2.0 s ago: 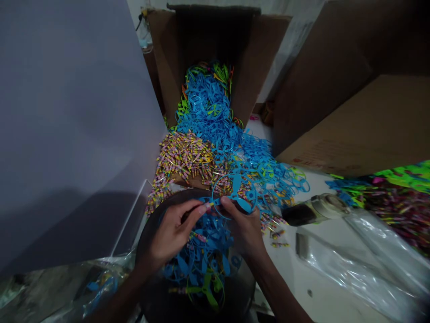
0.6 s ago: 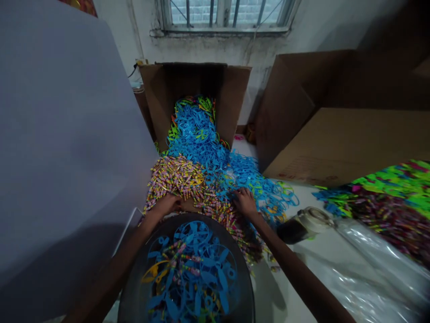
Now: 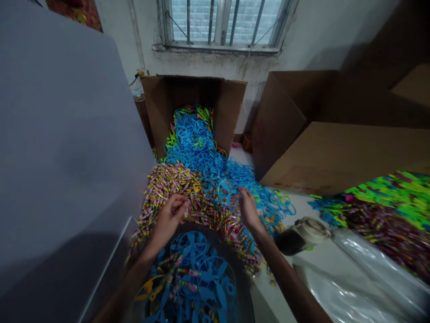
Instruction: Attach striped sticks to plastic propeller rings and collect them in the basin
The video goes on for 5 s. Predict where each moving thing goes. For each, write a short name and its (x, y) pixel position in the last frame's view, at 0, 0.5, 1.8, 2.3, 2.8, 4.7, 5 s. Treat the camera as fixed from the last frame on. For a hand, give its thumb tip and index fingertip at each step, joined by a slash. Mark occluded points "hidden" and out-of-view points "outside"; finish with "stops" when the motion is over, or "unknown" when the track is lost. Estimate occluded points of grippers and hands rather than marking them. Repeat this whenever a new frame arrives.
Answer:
blue propeller ring: (229, 192) (208, 228) (198, 268) (196, 273) (201, 276) hidden hidden
striped stick: (183, 206) (183, 223) (181, 235) (178, 238) (152, 218) hidden hidden
left hand: (188, 202)/(186, 202) (194, 221)/(195, 218) (191, 221)/(182, 238) (193, 227)/(183, 246) (168, 206)/(166, 219) (179, 209)/(178, 204) (181, 206)/(180, 200)
right hand: (238, 186)/(234, 189) (206, 220)/(205, 215) (190, 258)/(194, 258) (189, 258)/(192, 262) (192, 262)/(197, 271) (229, 209)/(228, 206) (232, 203)/(229, 200)

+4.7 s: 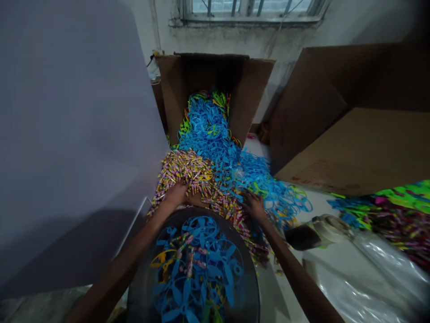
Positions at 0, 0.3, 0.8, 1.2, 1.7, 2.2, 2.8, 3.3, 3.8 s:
blue propeller ring: hidden (250, 191) (224, 199) (219, 206) (224, 207) (225, 207) (226, 209) (225, 213) (225, 218)
striped stick: hidden hidden (196, 196) (192, 198) (195, 212) (196, 214) (196, 217) (195, 221) (196, 222)
left hand: (190, 195)/(189, 190) (192, 192)/(191, 186) (204, 194)/(205, 195) (196, 195)/(192, 195) (197, 213)/(201, 206) (200, 217)/(207, 210) (201, 214)/(202, 228) (201, 218)/(201, 228) (201, 219)/(202, 231)
right hand: (239, 199)/(239, 196) (245, 193)/(241, 191) (225, 191)/(222, 190) (217, 199)/(215, 201) (225, 199)/(225, 204) (221, 204)/(222, 205) (219, 208)/(220, 209) (214, 215)/(215, 215) (215, 217)/(215, 218)

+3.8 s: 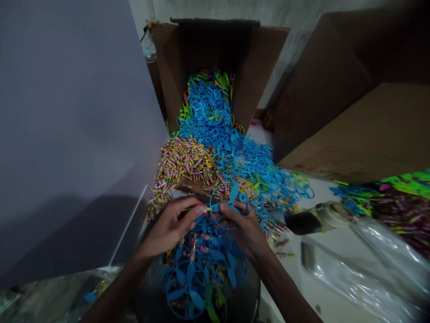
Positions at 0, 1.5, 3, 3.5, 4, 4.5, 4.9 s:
green propeller ring: hidden hidden (255, 185) (249, 181) (227, 194) (233, 209) (233, 212)
striped stick: hidden hidden hidden (188, 176) (202, 191) (201, 202) (199, 205)
left hand: (204, 207)/(205, 218) (206, 215)/(208, 214) (194, 185)/(193, 182) (194, 175)/(194, 174) (210, 192)/(211, 185) (211, 202)/(214, 206) (208, 206)/(209, 213)
right hand: (219, 205)/(218, 206) (220, 213)/(221, 208) (246, 185)/(248, 184) (261, 170)/(256, 173) (225, 195)/(223, 195) (227, 201)/(232, 218) (225, 206)/(224, 207)

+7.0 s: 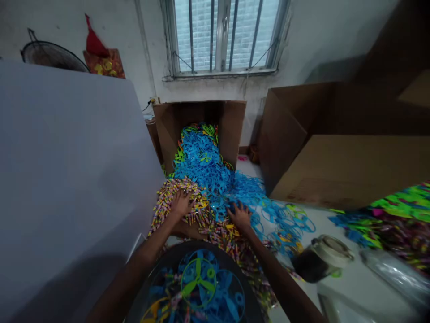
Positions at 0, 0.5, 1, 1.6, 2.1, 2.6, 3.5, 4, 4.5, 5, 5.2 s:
blue propeller ring: hidden (239, 211) (238, 203) (226, 213) (225, 231) (227, 238) (229, 243) (225, 251) (224, 295) stops
striped stick: hidden hidden (189, 208) (210, 219) (200, 240) (196, 246) (195, 252) (195, 258) hidden hidden hidden
blue propeller ring: hidden hidden hidden hidden hidden hidden hidden hidden hidden (233, 218) (229, 226)
left hand: (193, 202)/(191, 194) (193, 208)/(191, 202) (195, 208)/(193, 203) (211, 222)/(215, 217) (205, 240)/(210, 236) (203, 244)/(208, 243) (198, 256)/(204, 252) (198, 261)/(205, 259) (188, 226)/(186, 227) (191, 221)/(189, 216) (190, 213)/(188, 211)
right hand: (229, 209)/(232, 203) (238, 210)/(239, 207) (242, 198)/(244, 198) (225, 214)/(228, 211) (219, 230)/(224, 229) (219, 237)/(220, 236) (213, 245)/(217, 245) (208, 253)/(210, 251) (219, 225)/(224, 212) (237, 210)/(229, 208) (231, 216)/(226, 217)

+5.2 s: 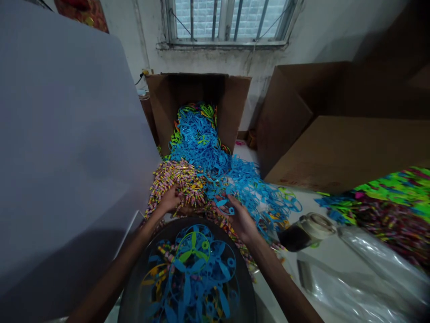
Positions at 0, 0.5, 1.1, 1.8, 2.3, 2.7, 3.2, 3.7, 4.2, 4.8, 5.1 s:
blue propeller ring: (225, 204) (214, 226) (215, 248) (208, 251) hidden hidden hidden hidden hidden hidden hidden
striped stick: (176, 195) (190, 211) (187, 228) (180, 236) hidden hidden hidden hidden hidden hidden hidden
blue propeller ring: hidden hidden hidden hidden (215, 197) (225, 189) (208, 208) (214, 232) (214, 244) (212, 259) hidden
striped stick: hidden hidden hidden hidden hidden hidden (185, 199) (186, 220) (186, 232) (182, 249) hidden
left hand: (187, 193)/(185, 191) (195, 211)/(195, 211) (197, 232)/(196, 234) (191, 244)/(191, 244) (185, 206)/(183, 201) (185, 199)/(183, 197) (192, 201)/(193, 202) (197, 217)/(192, 222) (194, 236)/(191, 236) (193, 257)/(190, 255) (189, 205)/(191, 209)
right hand: (229, 195)/(223, 196) (211, 219)/(212, 214) (204, 235)/(206, 243) (196, 248)/(196, 247) (212, 199)/(214, 199) (230, 182)/(226, 188) (208, 203)/(208, 198) (203, 222)/(206, 226) (201, 239)/(205, 245) (200, 255)/(199, 259) (213, 198)/(211, 199)

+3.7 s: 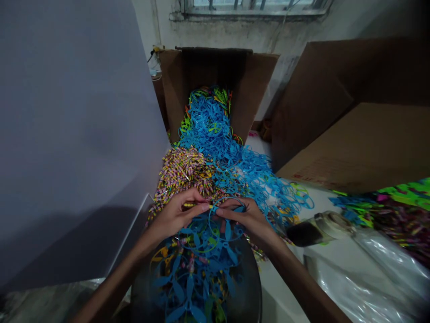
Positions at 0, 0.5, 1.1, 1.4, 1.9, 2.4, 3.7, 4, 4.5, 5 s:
blue propeller ring: (227, 220) (228, 232) (224, 245) hidden hidden hidden hidden hidden hidden hidden
striped stick: (198, 205) (198, 218) (193, 233) hidden hidden hidden hidden hidden hidden hidden
blue propeller ring: hidden hidden hidden hidden hidden (225, 176) (226, 209) (228, 212) (229, 215) (227, 218)
striped stick: hidden hidden hidden hidden hidden (195, 176) (199, 200) (199, 210) (197, 214) (197, 215)
left hand: (210, 204)/(204, 208) (207, 222)/(202, 222) (204, 241)/(200, 240) (199, 192)/(201, 196) (205, 182)/(204, 178) (202, 175)/(202, 175) (199, 201)/(204, 196) (205, 209)/(206, 210) (205, 212)/(200, 221) (205, 213)/(201, 224)
right hand: (216, 209)/(218, 214) (215, 226)/(218, 231) (212, 241)/(210, 244) (224, 187)/(221, 188) (219, 182)/(220, 178) (226, 168)/(227, 168) (224, 207)/(228, 207) (220, 211)/(222, 213) (217, 214)/(217, 214) (216, 215)/(213, 217)

